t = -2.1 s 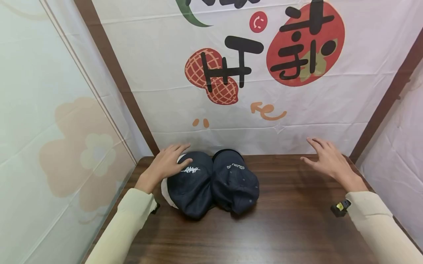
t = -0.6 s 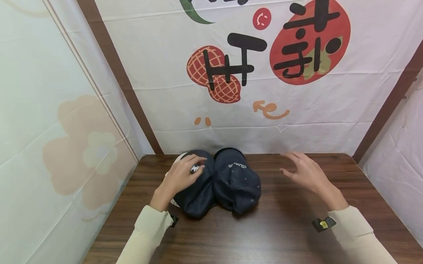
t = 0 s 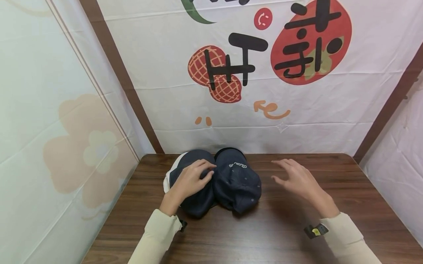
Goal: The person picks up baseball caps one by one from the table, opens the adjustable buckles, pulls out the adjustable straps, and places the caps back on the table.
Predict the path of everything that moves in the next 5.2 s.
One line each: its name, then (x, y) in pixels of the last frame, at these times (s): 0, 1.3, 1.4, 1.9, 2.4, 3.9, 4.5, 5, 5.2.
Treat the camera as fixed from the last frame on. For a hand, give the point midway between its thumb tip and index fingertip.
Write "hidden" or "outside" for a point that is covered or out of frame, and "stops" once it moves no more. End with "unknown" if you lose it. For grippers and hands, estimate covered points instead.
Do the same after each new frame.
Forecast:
navy baseball cap with metal buckle: (238, 184) (239, 185) (238, 185) (239, 184) (239, 183) (240, 178) (243, 177) stops
left hand: (206, 170) (218, 184) (218, 184) (218, 182) (219, 179) (219, 166) (221, 164) stops
right hand: (264, 169) (247, 192) (247, 193) (247, 191) (247, 187) (249, 168) (254, 162) stops

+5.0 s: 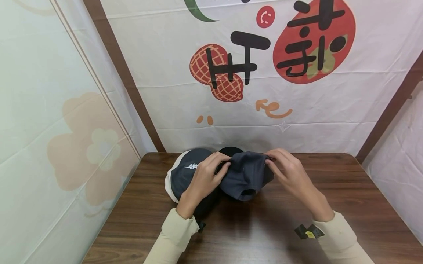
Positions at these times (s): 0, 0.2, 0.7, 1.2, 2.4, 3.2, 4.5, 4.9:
navy baseball cap with metal buckle: (247, 175) (247, 174) (251, 174) (257, 176) (260, 176) (261, 177) (266, 174) (264, 175)
left hand: (222, 162) (222, 161) (224, 161) (229, 166) (231, 169) (235, 168) (252, 185) (248, 178)
right hand: (257, 159) (257, 159) (259, 156) (262, 156) (265, 155) (264, 154) (262, 154) (255, 166)

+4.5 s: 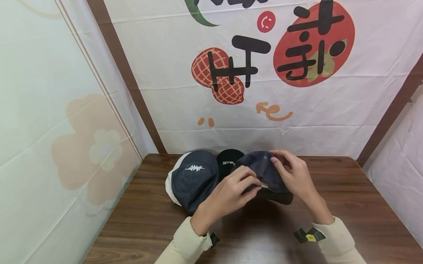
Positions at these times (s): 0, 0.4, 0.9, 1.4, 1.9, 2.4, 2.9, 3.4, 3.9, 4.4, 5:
navy baseball cap with metal buckle: (266, 176) (264, 176) (262, 180) (264, 195) (264, 199) (266, 199) (267, 198) (266, 199) (264, 203) stops
left hand: (252, 186) (248, 179) (247, 176) (247, 175) (249, 173) (255, 172) (253, 170) (251, 166) (249, 166) (247, 166) (245, 165)
right hand: (262, 156) (256, 168) (259, 173) (263, 168) (261, 168) (259, 166) (255, 168) (254, 169) stops

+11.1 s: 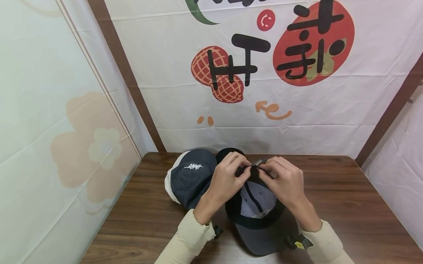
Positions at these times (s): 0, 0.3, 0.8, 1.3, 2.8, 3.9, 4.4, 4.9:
left hand: (241, 165) (241, 165) (240, 165) (236, 165) (234, 165) (243, 175) (246, 171) (241, 169)
right hand: (251, 168) (252, 168) (252, 168) (255, 167) (260, 161) (260, 161) (259, 163) (256, 166)

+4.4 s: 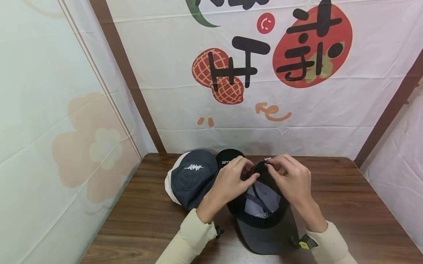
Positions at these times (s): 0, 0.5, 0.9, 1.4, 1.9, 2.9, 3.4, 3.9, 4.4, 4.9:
navy baseball cap with metal buckle: (262, 207) (261, 208) (259, 208) (255, 203) (250, 197) (253, 190) (260, 181) (270, 173) (281, 170) (290, 168)
left hand: (247, 172) (242, 169) (238, 165) (231, 161) (225, 157) (227, 156) (234, 159) (244, 164) (257, 167) (268, 171)
right hand: (259, 164) (256, 167) (253, 169) (253, 174) (257, 178) (267, 182) (276, 175) (288, 169) (299, 165) (310, 163)

